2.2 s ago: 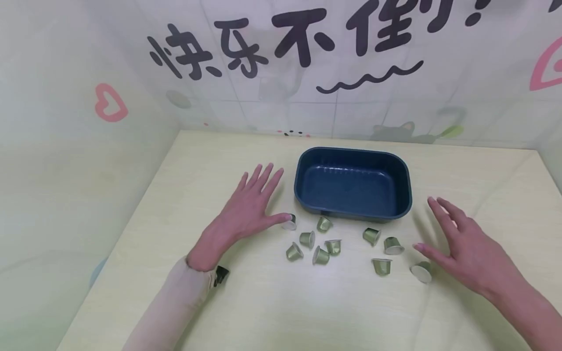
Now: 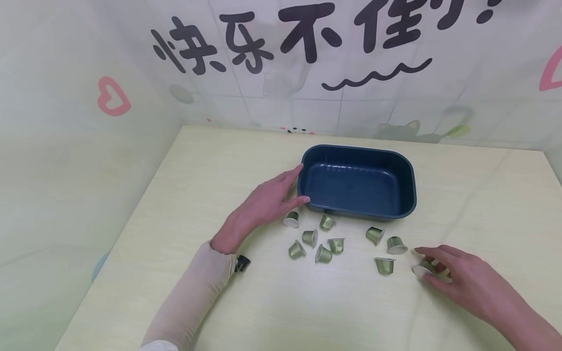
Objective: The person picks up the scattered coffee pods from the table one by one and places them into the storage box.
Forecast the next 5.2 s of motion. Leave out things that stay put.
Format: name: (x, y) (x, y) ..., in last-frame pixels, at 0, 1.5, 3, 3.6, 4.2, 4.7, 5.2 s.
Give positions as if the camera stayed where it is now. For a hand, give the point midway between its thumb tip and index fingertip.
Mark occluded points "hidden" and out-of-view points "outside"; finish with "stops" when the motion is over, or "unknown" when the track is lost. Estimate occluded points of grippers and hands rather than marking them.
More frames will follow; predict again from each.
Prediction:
green coffee pod: (423, 270) (419, 263) (406, 244) (402, 231) (394, 222) (393, 207) (385, 196)
right hand: (410, 265) (407, 264) (396, 251) (391, 236) (383, 224) (381, 211) (373, 198)

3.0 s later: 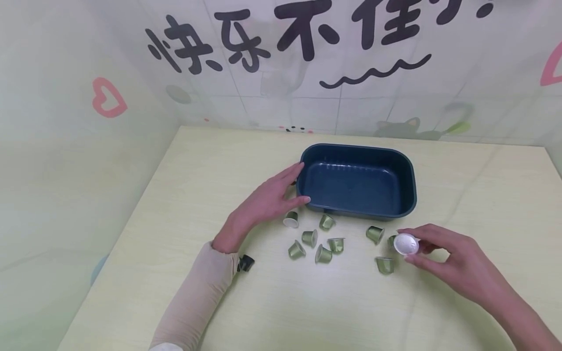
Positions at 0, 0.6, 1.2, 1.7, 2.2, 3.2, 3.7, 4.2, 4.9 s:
green coffee pod: (407, 244) (403, 231) (394, 221) (393, 207) (384, 195) (367, 170) (354, 172) (350, 174) (347, 179)
right hand: (396, 251) (391, 236) (383, 224) (381, 210) (372, 197) (354, 170) (342, 171) (337, 175) (336, 178)

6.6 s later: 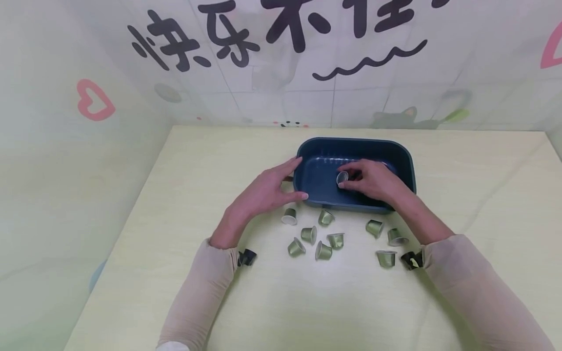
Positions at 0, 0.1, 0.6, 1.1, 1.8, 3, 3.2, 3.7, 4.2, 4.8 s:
right hand: (331, 180) (330, 180) (331, 181) (333, 179) (342, 179) (362, 189) (368, 193) (379, 201) (390, 209) (398, 226)

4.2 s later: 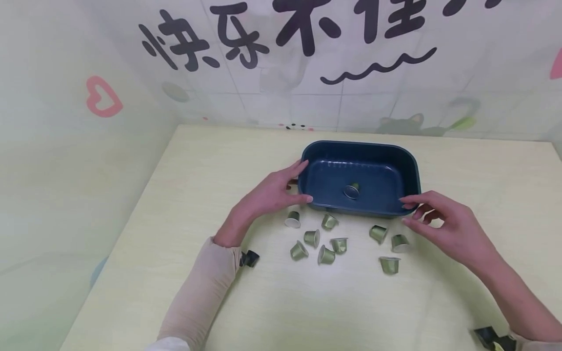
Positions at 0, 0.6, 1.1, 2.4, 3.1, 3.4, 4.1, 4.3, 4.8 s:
green coffee pod: (400, 244) (400, 244) (400, 244) (401, 241) (406, 238) (408, 235) (409, 228) (411, 226) (406, 214)
right hand: (396, 215) (403, 231) (398, 235) (391, 241) (397, 239) (396, 237) (397, 232) (399, 229) (394, 218)

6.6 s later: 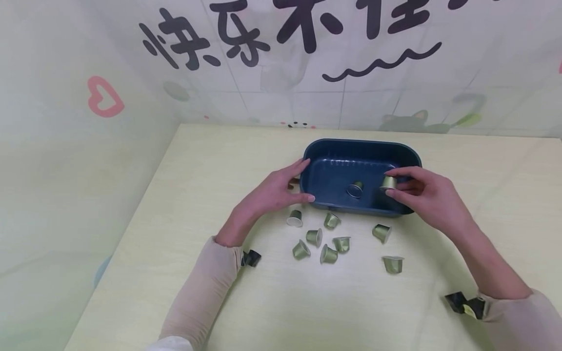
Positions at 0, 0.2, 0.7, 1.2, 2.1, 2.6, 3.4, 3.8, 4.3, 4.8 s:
green coffee pod: (389, 183) (388, 181) (384, 177) (381, 175) (370, 173) (363, 174) (358, 177) (357, 180) stops
right hand: (378, 185) (378, 183) (375, 179) (372, 176) (362, 173) (356, 172) (351, 176) stops

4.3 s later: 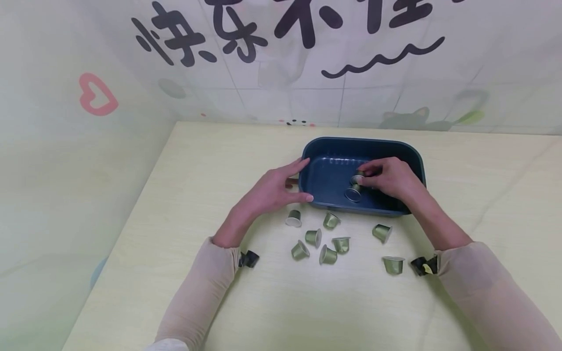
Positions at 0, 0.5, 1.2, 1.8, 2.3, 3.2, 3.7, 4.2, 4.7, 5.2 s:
right hand: (350, 177) (350, 175) (356, 167) (364, 168) (371, 175) (376, 192) (380, 204) (380, 219) (378, 229) (377, 233)

